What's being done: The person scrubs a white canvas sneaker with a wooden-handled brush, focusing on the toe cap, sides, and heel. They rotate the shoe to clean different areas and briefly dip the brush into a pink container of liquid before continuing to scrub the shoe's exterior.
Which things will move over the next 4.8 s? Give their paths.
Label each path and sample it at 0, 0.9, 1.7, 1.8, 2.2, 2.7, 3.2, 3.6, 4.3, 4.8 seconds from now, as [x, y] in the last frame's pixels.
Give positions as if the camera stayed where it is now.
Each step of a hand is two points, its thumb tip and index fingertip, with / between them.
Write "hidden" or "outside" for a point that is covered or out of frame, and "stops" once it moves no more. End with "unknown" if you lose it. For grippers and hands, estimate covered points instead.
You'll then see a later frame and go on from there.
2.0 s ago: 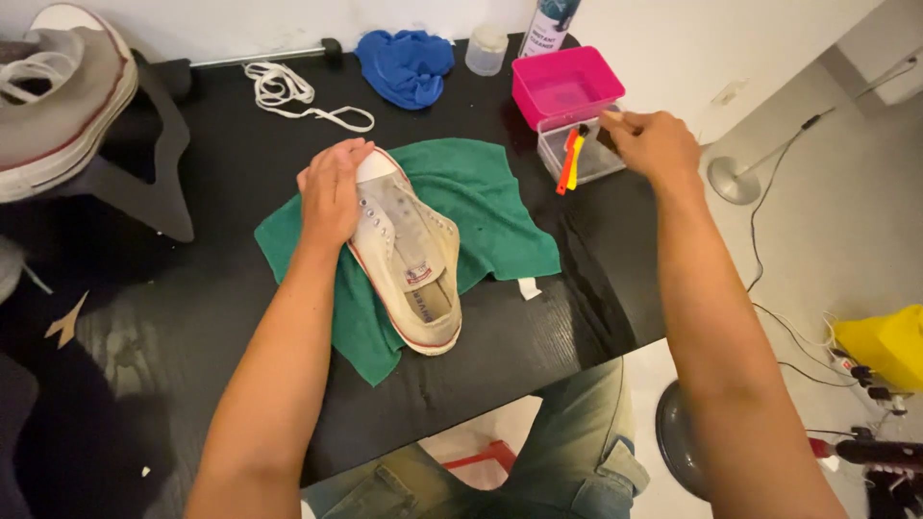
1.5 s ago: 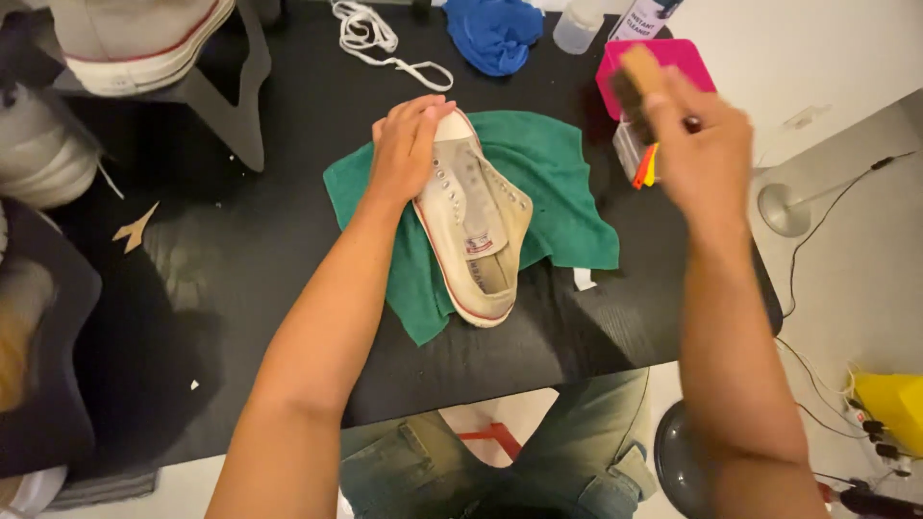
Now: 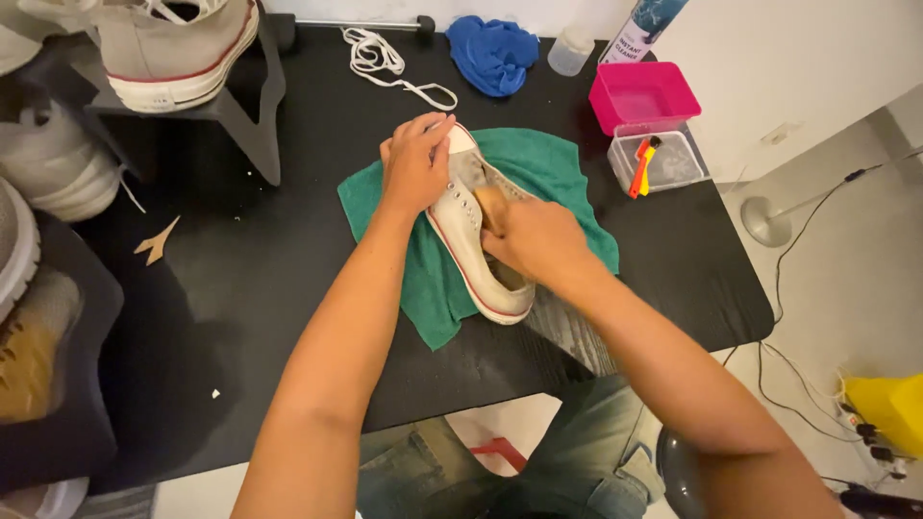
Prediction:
white laceless canvas sneaker: [473, 231] [474, 217] [469, 226] [470, 221] [482, 227] [476, 246] [437, 245] [434, 228] [473, 269] [475, 264]
wooden-handled scrub brush: [493, 211] [605, 227] [561, 281] [551, 275] [511, 270] [493, 318] [526, 297] [517, 252] [621, 234] [587, 276]
left hand: [445, 142]/[454, 121] [478, 260]/[479, 244] [469, 97]/[445, 80] [466, 80]/[448, 78] [489, 249]/[467, 189] [437, 176]/[458, 169] [404, 149]/[374, 116] [472, 223]/[416, 216] [475, 284]/[468, 267] [482, 269]/[451, 261]
right hand: [484, 239]/[512, 237] [620, 222]/[616, 204] [593, 259]/[558, 223] [575, 252]/[525, 218] [533, 254]/[498, 212] [515, 299]/[477, 267] [550, 285]/[509, 255] [550, 244]/[500, 217] [634, 256]/[613, 221] [591, 295]/[587, 268]

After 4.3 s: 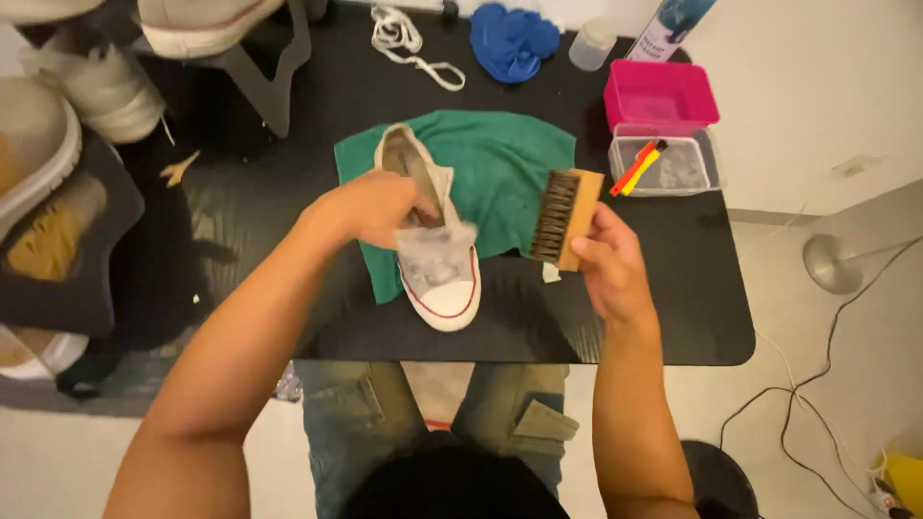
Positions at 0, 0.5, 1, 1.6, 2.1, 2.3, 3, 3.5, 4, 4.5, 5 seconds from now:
white laceless canvas sneaker: [430, 231] [433, 227] [429, 215] [426, 217] [427, 216] [423, 222] [420, 216] [419, 214] [420, 209] stops
wooden-handled scrub brush: [568, 218] [526, 251] [445, 232] [444, 243] [455, 246] [426, 191] [435, 214] [423, 189] [427, 188] [416, 148] [440, 147]
left hand: [424, 243]/[429, 230] [434, 231]/[415, 222] [442, 196]/[449, 193] [412, 169]/[441, 186] [402, 167]/[442, 184] [400, 170]/[440, 186] [390, 168]/[428, 174] [384, 163]/[424, 163] [379, 163]/[417, 159] [389, 150]/[424, 163] [398, 165]/[431, 167]
right hand: [574, 240]/[566, 205] [525, 269]/[530, 245] [440, 261]/[465, 199] [441, 285]/[436, 246] [457, 289]/[447, 243] [432, 221]/[431, 166] [437, 252]/[427, 205] [432, 227]/[424, 180] [423, 224]/[428, 168] [415, 184]/[428, 125] [440, 176]/[445, 125]

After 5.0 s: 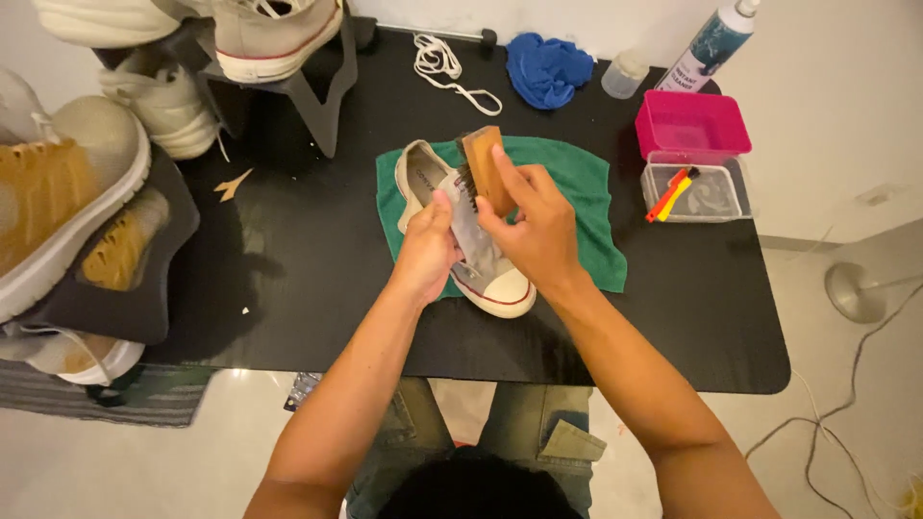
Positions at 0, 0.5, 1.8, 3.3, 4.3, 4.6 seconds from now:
wooden-handled scrub brush: [486, 172] [480, 169] [474, 195] [472, 262] [465, 191] [522, 189]
left hand: [442, 187]/[471, 189] [428, 186]/[455, 180] [397, 141]/[464, 171] [373, 141]/[471, 168] [428, 153]/[445, 155] [412, 204]/[413, 170]
right hand: [483, 199]/[494, 152] [477, 198]/[489, 149] [492, 219]/[479, 193] [497, 275]/[478, 262] [484, 209]/[474, 190] [528, 213]/[536, 160]

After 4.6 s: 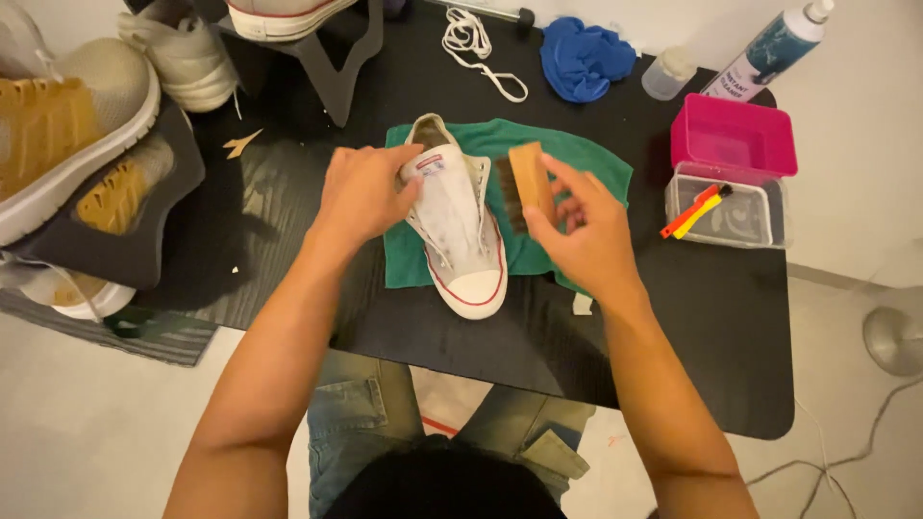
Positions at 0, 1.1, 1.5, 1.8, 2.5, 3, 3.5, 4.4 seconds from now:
white laceless canvas sneaker: [456, 222] [448, 228] [447, 225] [450, 224] [431, 187] [432, 184] [425, 192] [420, 195]
wooden-handled scrub brush: [526, 187] [495, 233] [467, 180] [477, 206] [529, 213] [493, 217] [484, 206] [429, 196]
left hand: [417, 188]/[424, 152] [451, 193]/[444, 168] [458, 245]/[453, 203] [460, 246]/[432, 192] [436, 208]/[414, 168] [422, 204]/[412, 201] [414, 205]/[409, 189] [432, 287]/[364, 218]
right hand: [530, 214]/[546, 159] [498, 260]/[497, 223] [463, 202]/[470, 171] [476, 228]/[491, 186] [532, 233]/[553, 194] [495, 234]/[512, 195] [487, 235]/[504, 187] [444, 219]/[443, 211]

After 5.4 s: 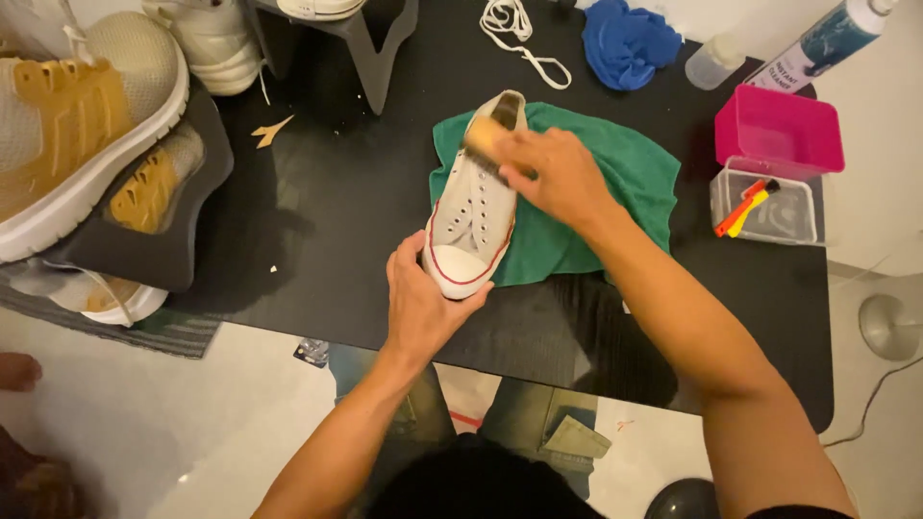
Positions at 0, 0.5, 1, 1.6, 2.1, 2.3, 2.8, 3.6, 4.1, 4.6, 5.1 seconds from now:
white laceless canvas sneaker: [476, 198] [483, 201] [487, 199] [494, 198] [492, 202] [502, 212] [560, 164] [536, 128] [459, 113] [519, 247] [519, 248]
wooden-handled scrub brush: [493, 144] [490, 177] [489, 192] [491, 255] [513, 208] [680, 147] [820, 199] [848, 196] [860, 186] [859, 192] [853, 193]
left hand: [484, 292]/[418, 235] [487, 292]/[425, 234] [485, 296]/[429, 235] [484, 289]/[432, 233] [482, 294]/[430, 232] [494, 299]/[438, 244] [546, 202]/[508, 129] [540, 198]/[492, 102] [364, 104]/[392, 31] [511, 131]/[572, 179] [517, 133]/[569, 180]
right hand: [504, 174]/[493, 162] [501, 208]/[496, 177] [495, 224]/[488, 190] [503, 285]/[488, 244] [516, 234]/[521, 198] [676, 179]/[718, 139] [815, 226]/[858, 193] [836, 211]/[892, 198] [854, 197]/[910, 190] [863, 195]/[912, 189] [863, 198]/[907, 201]

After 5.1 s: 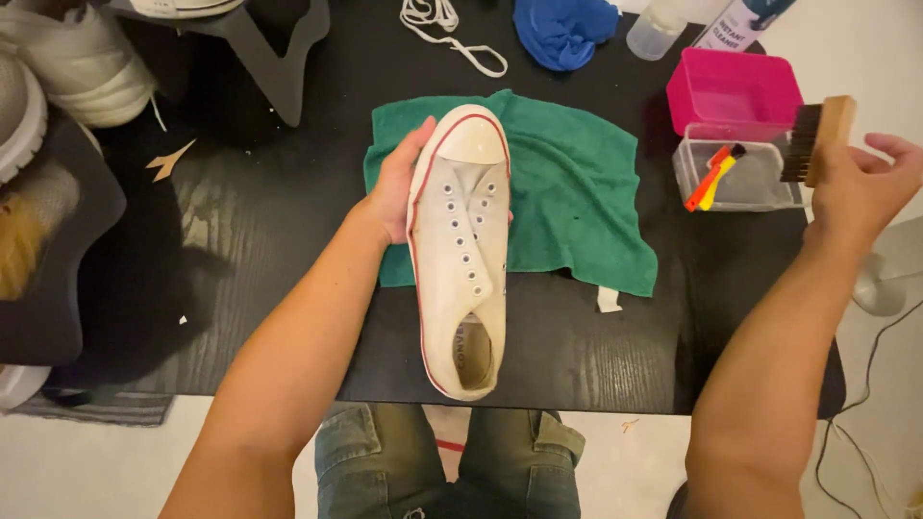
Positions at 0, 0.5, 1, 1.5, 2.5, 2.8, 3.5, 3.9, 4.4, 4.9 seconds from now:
wooden-handled scrub brush: [818, 141] [509, 153] [481, 151] [488, 180] [510, 134] [480, 219] [461, 207] [487, 157] [476, 184] [466, 216]
left hand: [435, 119]/[506, 166] [441, 123]/[504, 167] [443, 121]/[497, 154] [447, 123]/[498, 160] [449, 133]/[494, 164] stops
right hand: [828, 145]/[875, 141] [521, 180]/[509, 125] [496, 172]/[480, 145] [506, 206]/[490, 180] [517, 170]/[515, 126] [508, 240]/[482, 205] [483, 236]/[473, 219] [503, 191]/[488, 145] [496, 209]/[479, 175] [480, 243]/[467, 211]

